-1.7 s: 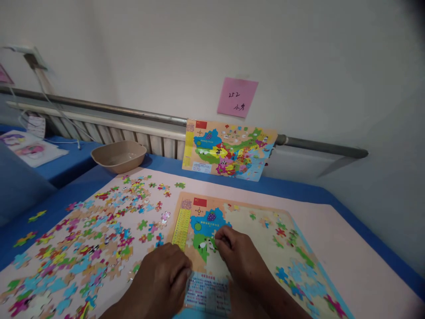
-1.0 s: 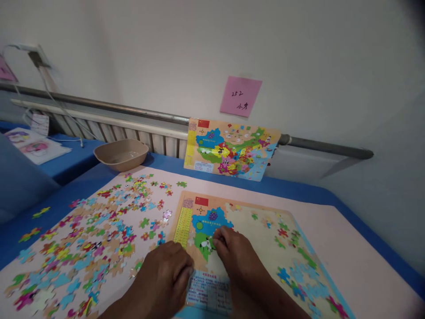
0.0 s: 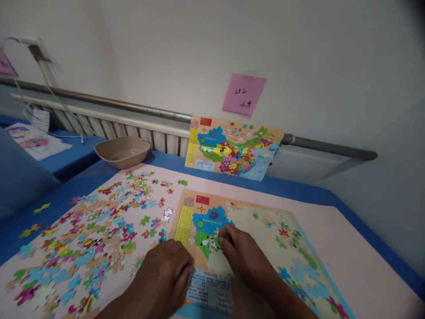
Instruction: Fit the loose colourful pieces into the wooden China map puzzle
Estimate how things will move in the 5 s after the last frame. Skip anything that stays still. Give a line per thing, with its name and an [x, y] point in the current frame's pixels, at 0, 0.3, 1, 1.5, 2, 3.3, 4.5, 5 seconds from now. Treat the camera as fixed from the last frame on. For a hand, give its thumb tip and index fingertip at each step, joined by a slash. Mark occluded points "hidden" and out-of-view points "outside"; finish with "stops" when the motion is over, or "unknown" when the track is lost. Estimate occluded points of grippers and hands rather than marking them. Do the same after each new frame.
green and white puzzle piece: [214, 244] [241, 233] [262, 256] [264, 257] [258, 249] [224, 242] [218, 244] [218, 246]
left hand: [187, 263]/[187, 275] [187, 261]/[189, 274] [192, 266]/[192, 271] [190, 268]/[193, 266] [190, 264]/[192, 268] [187, 259]/[186, 274] stops
right hand: [222, 237]/[221, 244] [246, 230]/[247, 237] [269, 253]/[269, 258] [271, 254]/[268, 254] [267, 258]/[261, 248] [230, 245]/[219, 236] [223, 241]/[217, 241] [224, 241]/[217, 242]

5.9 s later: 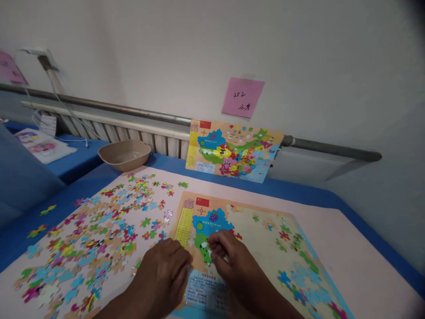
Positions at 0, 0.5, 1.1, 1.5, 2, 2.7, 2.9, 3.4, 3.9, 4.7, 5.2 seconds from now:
green and white puzzle piece: [207, 256] [199, 272] [200, 287] [209, 293] [212, 283] [209, 278] [208, 279] [209, 277] [214, 243] [213, 245] [212, 242]
left hand: [186, 261]/[189, 271] [188, 269]/[191, 276] [192, 283]/[193, 291] [204, 293]/[211, 296] [202, 279]/[209, 289] [201, 274]/[204, 285] [200, 274]/[202, 285] [201, 274]/[205, 282] [197, 281]/[194, 288] [197, 290]/[194, 294] [196, 290]/[192, 294]
right hand: [216, 256]/[208, 250] [208, 271]/[200, 266] [212, 298]/[209, 292] [215, 303]/[217, 296] [219, 290]/[221, 287] [218, 291]/[209, 281] [219, 292]/[211, 281] [214, 282]/[214, 277] [217, 247]/[218, 246] [217, 246]/[217, 246] [226, 255]/[216, 248]

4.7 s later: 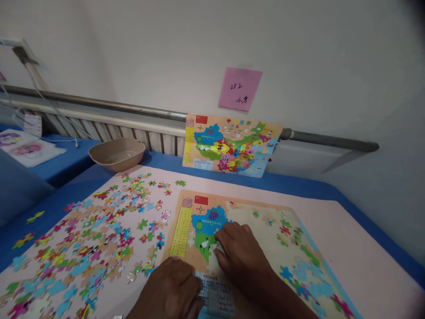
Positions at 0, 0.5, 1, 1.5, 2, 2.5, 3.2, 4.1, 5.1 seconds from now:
green puzzle piece with black and white patch: hidden hidden hidden hidden hidden hidden hidden [255, 277] [215, 253]
right hand: [218, 245]/[217, 245] [227, 254]/[216, 247] [224, 251]/[214, 249] [214, 246]/[214, 244] [214, 244]/[215, 247] [214, 251]/[212, 246] [226, 239]/[217, 238] [263, 286]/[262, 288] [218, 263]/[217, 255]

